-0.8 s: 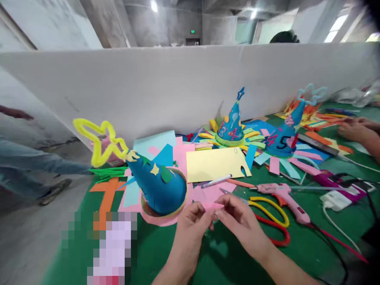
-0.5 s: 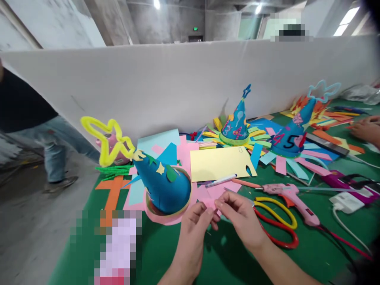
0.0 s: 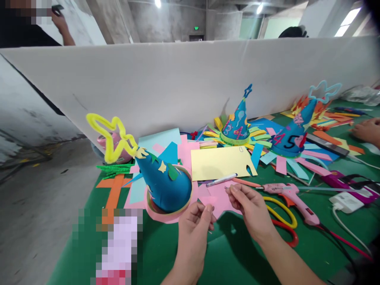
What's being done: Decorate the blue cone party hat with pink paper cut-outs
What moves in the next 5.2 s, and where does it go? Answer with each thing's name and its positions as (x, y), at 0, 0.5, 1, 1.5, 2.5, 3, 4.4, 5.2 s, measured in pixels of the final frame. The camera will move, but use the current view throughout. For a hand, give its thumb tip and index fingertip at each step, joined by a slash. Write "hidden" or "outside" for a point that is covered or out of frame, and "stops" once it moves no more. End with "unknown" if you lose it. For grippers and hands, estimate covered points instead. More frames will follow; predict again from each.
small folded pink paper piece: (208, 203) (211, 210) (214, 205) (218, 206) (213, 210) stops
left hand: (214, 205)/(213, 217) (206, 203)/(207, 214) (211, 205)/(220, 220) (218, 210)/(220, 217) (221, 212)/(223, 223) (215, 209)/(223, 220) (218, 211)/(223, 216) (214, 210)/(224, 220)
right hand: (229, 188)/(226, 196) (216, 203)/(223, 214) (219, 200)/(219, 207) (219, 203)/(214, 202) (219, 206)/(220, 208) (221, 206)/(214, 202) (229, 213)/(214, 205) (226, 211)/(217, 207)

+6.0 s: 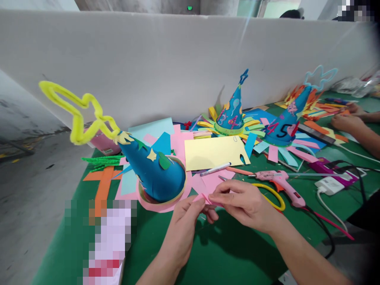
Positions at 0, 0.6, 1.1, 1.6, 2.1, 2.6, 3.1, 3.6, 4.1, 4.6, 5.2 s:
left hand: (206, 195)/(217, 208) (214, 200)/(218, 208) (216, 200)/(219, 212) (210, 199)/(218, 209) (210, 198)/(219, 207) (210, 199)/(218, 208) (211, 197)/(218, 209) (213, 198)/(218, 210) (214, 199)/(216, 208) (211, 197)/(215, 204) (214, 198)/(217, 208)
right hand: (224, 203)/(207, 201) (224, 203)/(207, 202) (211, 196)/(214, 205) (211, 195)/(216, 202) (211, 193)/(215, 201) (211, 194)/(214, 200) (210, 192)/(213, 199) (209, 191)/(212, 198) (209, 192)/(209, 198) (221, 179)/(213, 186) (213, 192)/(216, 201)

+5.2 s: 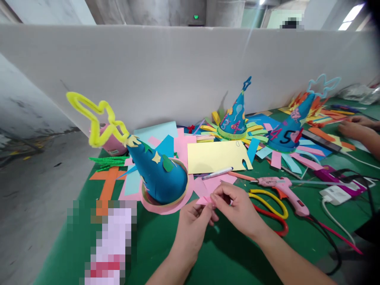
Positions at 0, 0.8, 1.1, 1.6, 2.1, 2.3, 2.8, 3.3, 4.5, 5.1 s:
small folded pink paper piece: (205, 201) (208, 210) (205, 203) (204, 199) (202, 201) (208, 206) (200, 207) (208, 213) (206, 212) (205, 212)
left hand: (215, 202)/(218, 212) (218, 215)/(220, 230) (215, 205)/(219, 216) (209, 200)/(213, 210) (209, 202)/(213, 206) (209, 202)/(209, 204) (199, 201)/(198, 210) (207, 209)/(207, 218) (206, 209)/(205, 217) (206, 207)/(203, 217)
right hand: (214, 196)/(217, 205) (209, 201)/(217, 211) (213, 199)/(216, 208) (214, 192)/(217, 202) (213, 196)/(214, 206) (214, 204)/(216, 213) (220, 201)/(224, 211) (212, 208)/(213, 217) stops

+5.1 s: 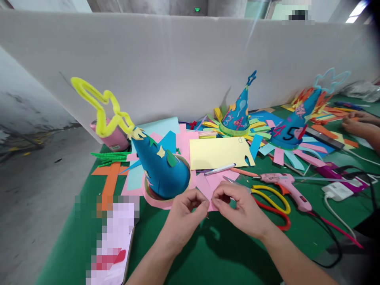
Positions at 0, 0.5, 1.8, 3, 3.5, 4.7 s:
small folded pink paper piece: (210, 206) (208, 203) (201, 207) (205, 205) (204, 200) (209, 207)
left hand: (211, 201)/(208, 211) (207, 198)/(203, 206) (208, 209)/(208, 220) (205, 206)/(205, 217) (198, 201)/(199, 211) (201, 205)/(208, 213)
right hand: (215, 201)/(218, 209) (223, 201)/(217, 192) (210, 203)/(211, 210) (210, 200)/(208, 204) (207, 196)/(206, 201) (209, 203)/(208, 205)

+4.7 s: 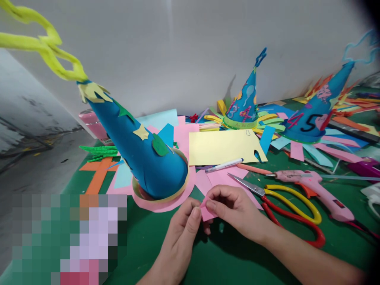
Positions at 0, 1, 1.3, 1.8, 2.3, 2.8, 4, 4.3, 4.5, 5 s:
left hand: (197, 208)/(207, 219) (203, 202)/(203, 219) (204, 203)/(203, 220) (204, 202)/(202, 218) (204, 205)/(203, 220) (203, 205)/(201, 222) (204, 204)/(202, 216) (204, 204)/(203, 217) (206, 205)/(203, 219) (205, 206)/(201, 227)
right hand: (207, 205)/(206, 208) (208, 198)/(214, 211) (208, 199)/(213, 213) (208, 200)/(211, 213) (204, 207)/(205, 212) (204, 205)/(206, 214) (206, 200)/(204, 211) (204, 202)/(205, 212) (205, 201)/(206, 213) (207, 203)/(214, 216)

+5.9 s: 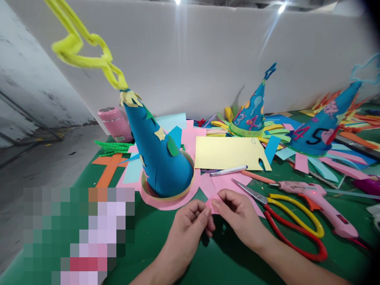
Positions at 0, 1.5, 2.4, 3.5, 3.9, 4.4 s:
small folded pink paper piece: (213, 205) (215, 210) (213, 214) (211, 209) (212, 209) (209, 204)
left hand: (214, 207)/(210, 221) (212, 210)/(208, 231) (211, 211)/(212, 229) (218, 214)/(210, 227) (205, 205)/(201, 222) (211, 210)/(209, 210)
right hand: (214, 199)/(217, 212) (214, 206)/(216, 217) (214, 209)/(219, 221) (213, 207)/(216, 219) (220, 195)/(214, 208) (214, 201)/(214, 212)

